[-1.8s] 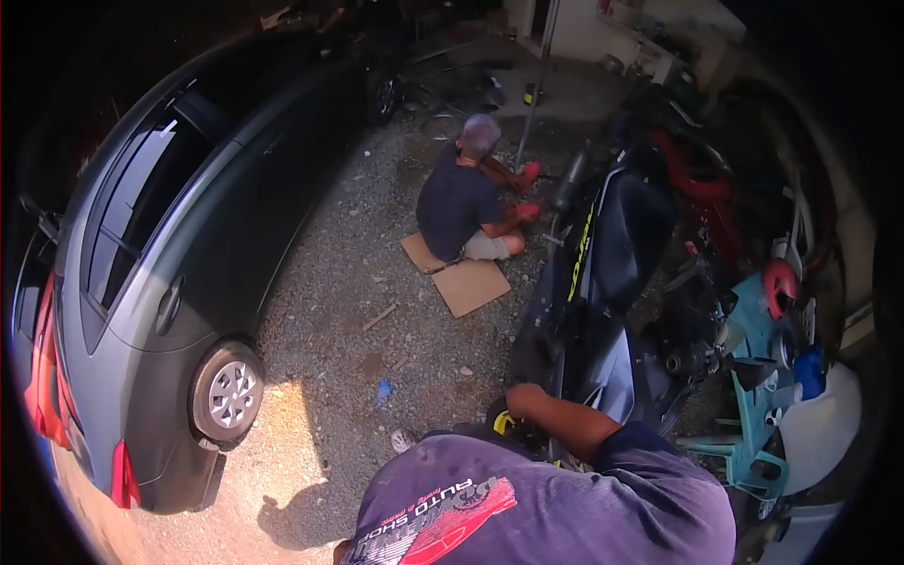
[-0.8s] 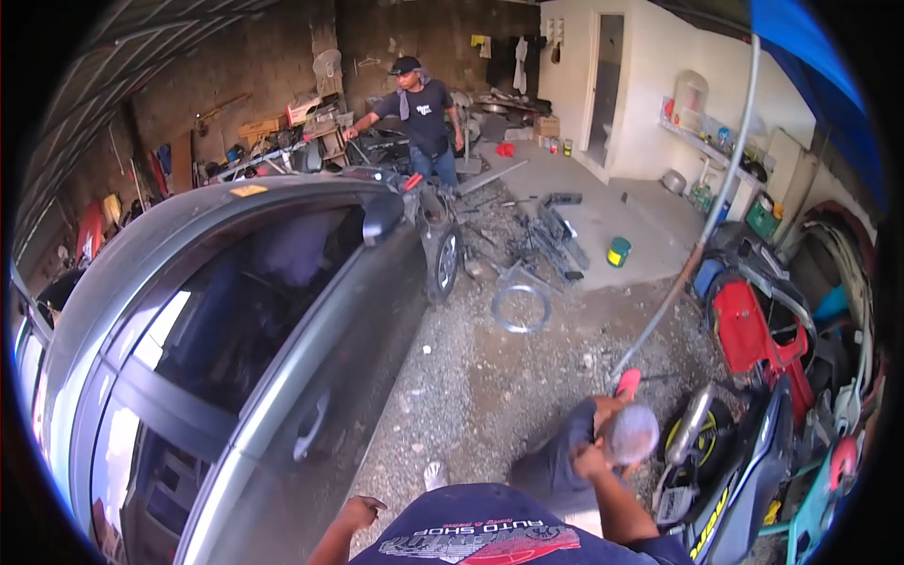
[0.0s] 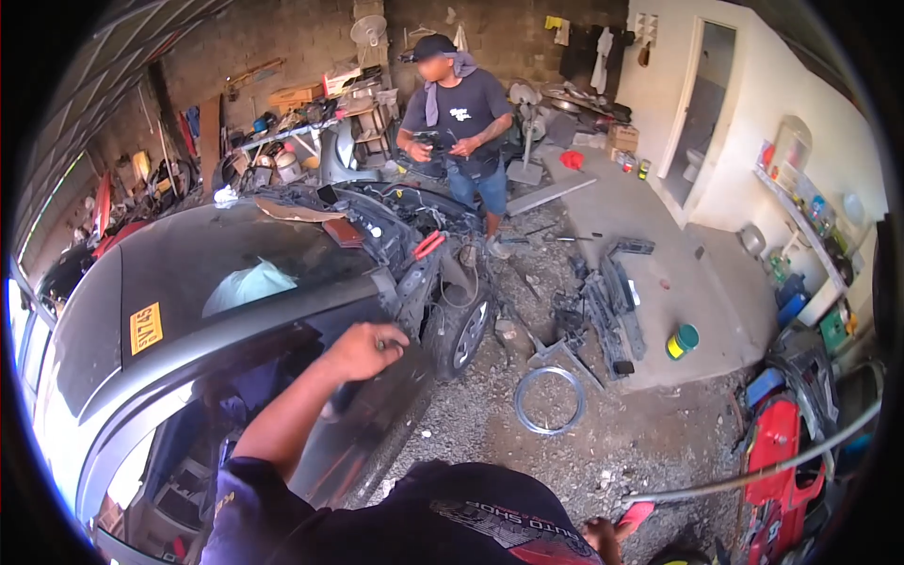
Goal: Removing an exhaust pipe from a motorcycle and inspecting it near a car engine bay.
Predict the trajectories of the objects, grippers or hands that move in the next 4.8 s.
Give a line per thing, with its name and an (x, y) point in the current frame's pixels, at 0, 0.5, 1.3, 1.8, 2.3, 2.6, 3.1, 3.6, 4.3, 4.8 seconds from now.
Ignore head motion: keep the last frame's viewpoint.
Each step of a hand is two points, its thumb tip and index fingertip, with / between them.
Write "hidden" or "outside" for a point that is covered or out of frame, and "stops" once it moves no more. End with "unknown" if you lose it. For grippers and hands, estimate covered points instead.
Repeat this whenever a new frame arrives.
metal ratchet wrench: (444, 150) (444, 150) (444, 150) (444, 150) (467, 153) (474, 152) (576, 303) (569, 342) (555, 398) (586, 279)
small green lighter: (384, 343) hidden hidden (388, 186) hidden hidden hidden hidden hidden hidden
left hand: (399, 353)/(403, 343) (371, 215)/(369, 218) (377, 189)/(374, 192) (388, 168)/(395, 176) (382, 176)/(388, 179) (357, 184)/(356, 187) (415, 199)/(409, 201) (475, 235)/(476, 232) (459, 203)/(465, 196) (525, 187)/(524, 188)
right hand: (590, 518)/(586, 520) (607, 440)/(607, 440) (577, 402)/(576, 399) (532, 241)/(537, 234) (465, 178)/(465, 172) (482, 187)/(482, 184) (562, 331)/(564, 338) (536, 423)/(538, 431) (526, 404)/(527, 412) (582, 282)/(573, 291)

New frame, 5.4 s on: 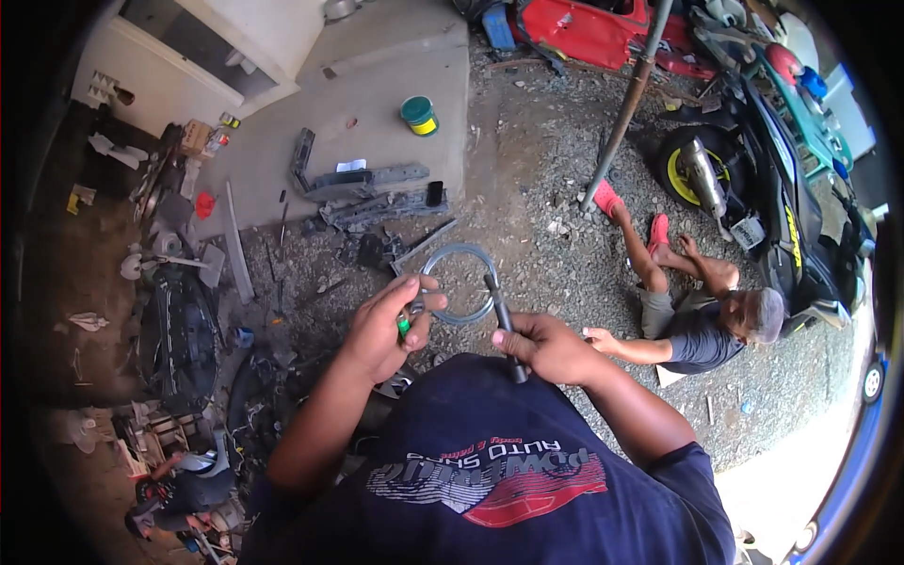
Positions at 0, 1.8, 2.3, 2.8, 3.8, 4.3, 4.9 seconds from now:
metal ratchet wrench: hidden (547, 356) (539, 293) (531, 307) (677, 272) (683, 210) (683, 210)
dark socket with extension bar: (504, 325) (453, 307) (491, 313) (508, 326) (672, 297) hidden hidden
small green lighter: (404, 326) (420, 330) (454, 344) (470, 346) hidden hidden hidden
left hand: (410, 281)/(430, 286) (421, 293)/(426, 307) (445, 306)/(455, 314) (479, 310)/(484, 324) (426, 366)/(417, 362) (393, 383)/(393, 378) (353, 273)/(347, 276)
right hand: (494, 336)/(504, 357) (536, 351)/(538, 325) (548, 320)/(559, 303) (560, 338)/(571, 322) (663, 299)/(686, 295) (589, 377)/(593, 362) (548, 450)/(561, 447)

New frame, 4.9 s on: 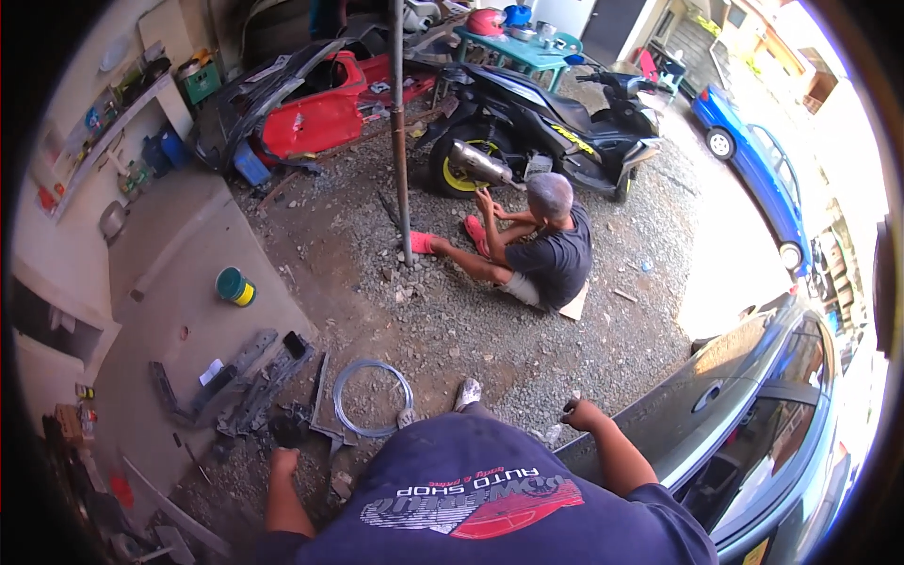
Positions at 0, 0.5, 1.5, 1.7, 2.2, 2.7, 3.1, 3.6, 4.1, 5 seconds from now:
left hand: (300, 449)/(298, 456) (340, 418)/(336, 421) (321, 382)/(312, 379) (326, 378)/(318, 372) (330, 406)/(322, 403) (317, 406)/(307, 404) (334, 408)/(326, 407) (315, 413)/(310, 413) (320, 410)/(329, 402) (327, 400)/(327, 403)
right hand: (563, 420)/(567, 410) (664, 454)/(672, 460) (649, 491)/(646, 492) (647, 486)/(644, 487) (646, 499)/(639, 500) (643, 492)/(633, 495) stops

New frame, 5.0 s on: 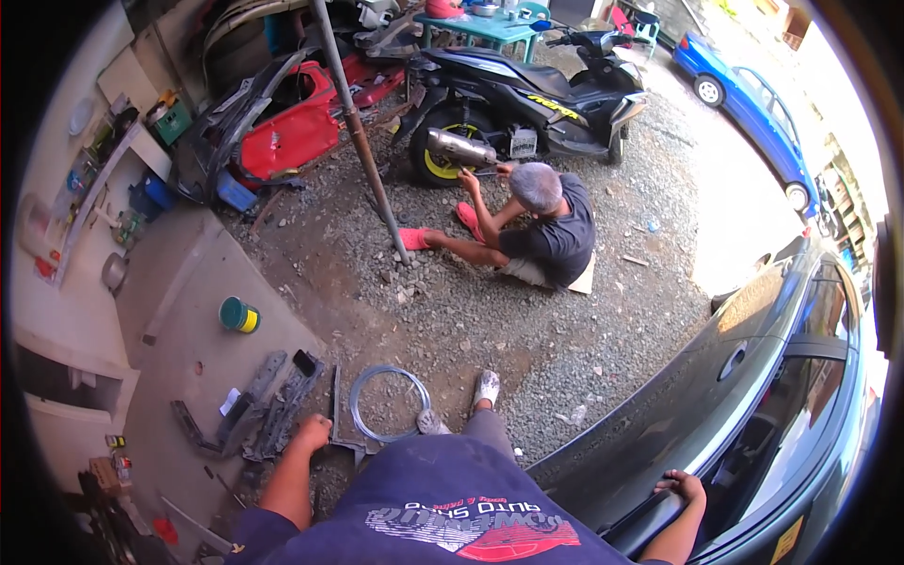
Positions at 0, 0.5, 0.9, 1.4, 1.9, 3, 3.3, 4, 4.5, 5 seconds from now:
left hand: (330, 422)/(331, 425) (315, 437)/(314, 430) (322, 432)/(323, 427) (322, 434)/(322, 429) (320, 435)/(321, 432) (322, 434)/(323, 429) (322, 431)/(324, 427) (330, 436)/(330, 432) (331, 433)/(330, 429) (320, 413)/(320, 411)

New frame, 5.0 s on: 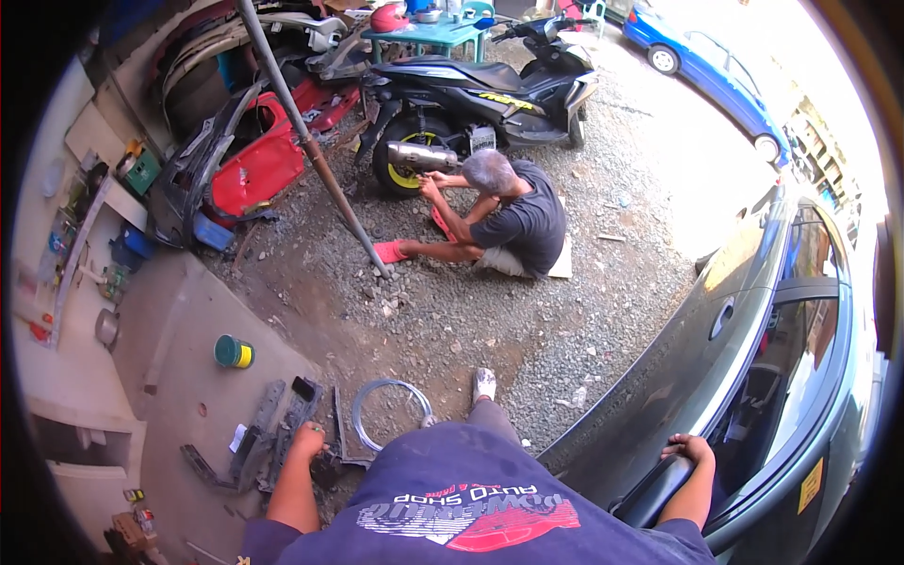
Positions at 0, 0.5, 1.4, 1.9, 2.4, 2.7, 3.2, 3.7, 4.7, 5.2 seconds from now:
left hand: (322, 430)/(322, 428) (335, 439)/(334, 435) (329, 446)/(328, 441) (333, 443)/(332, 440) (336, 449)/(336, 445) (333, 442)/(336, 442) (333, 444)/(337, 445) (336, 452)/(340, 454) stops

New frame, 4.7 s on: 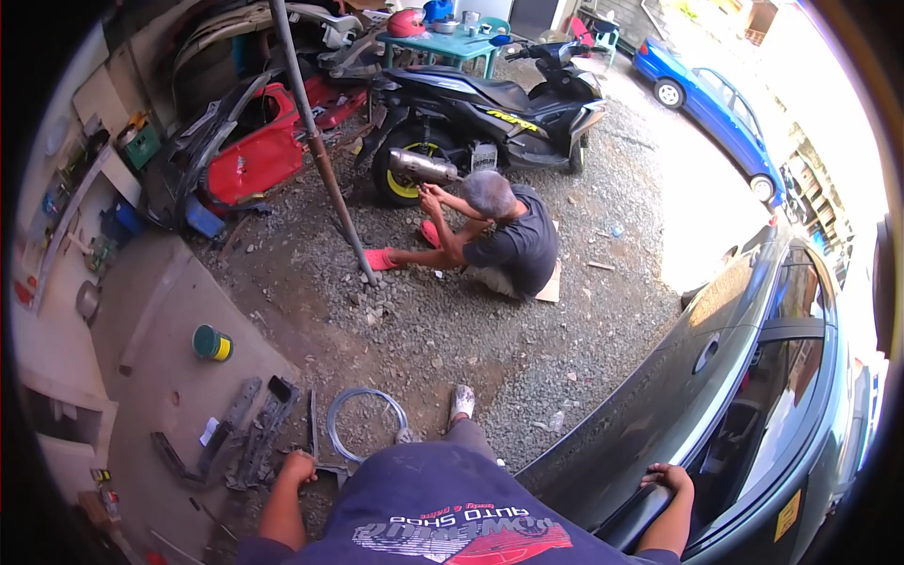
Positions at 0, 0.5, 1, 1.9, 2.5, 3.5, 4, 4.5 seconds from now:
left hand: (313, 462)/(317, 463) (310, 459)/(312, 463) (296, 452)/(300, 451) (302, 456)/(307, 457) (303, 454)/(308, 453) (308, 451)/(311, 453) (314, 454)/(316, 457) (315, 457)/(317, 460)

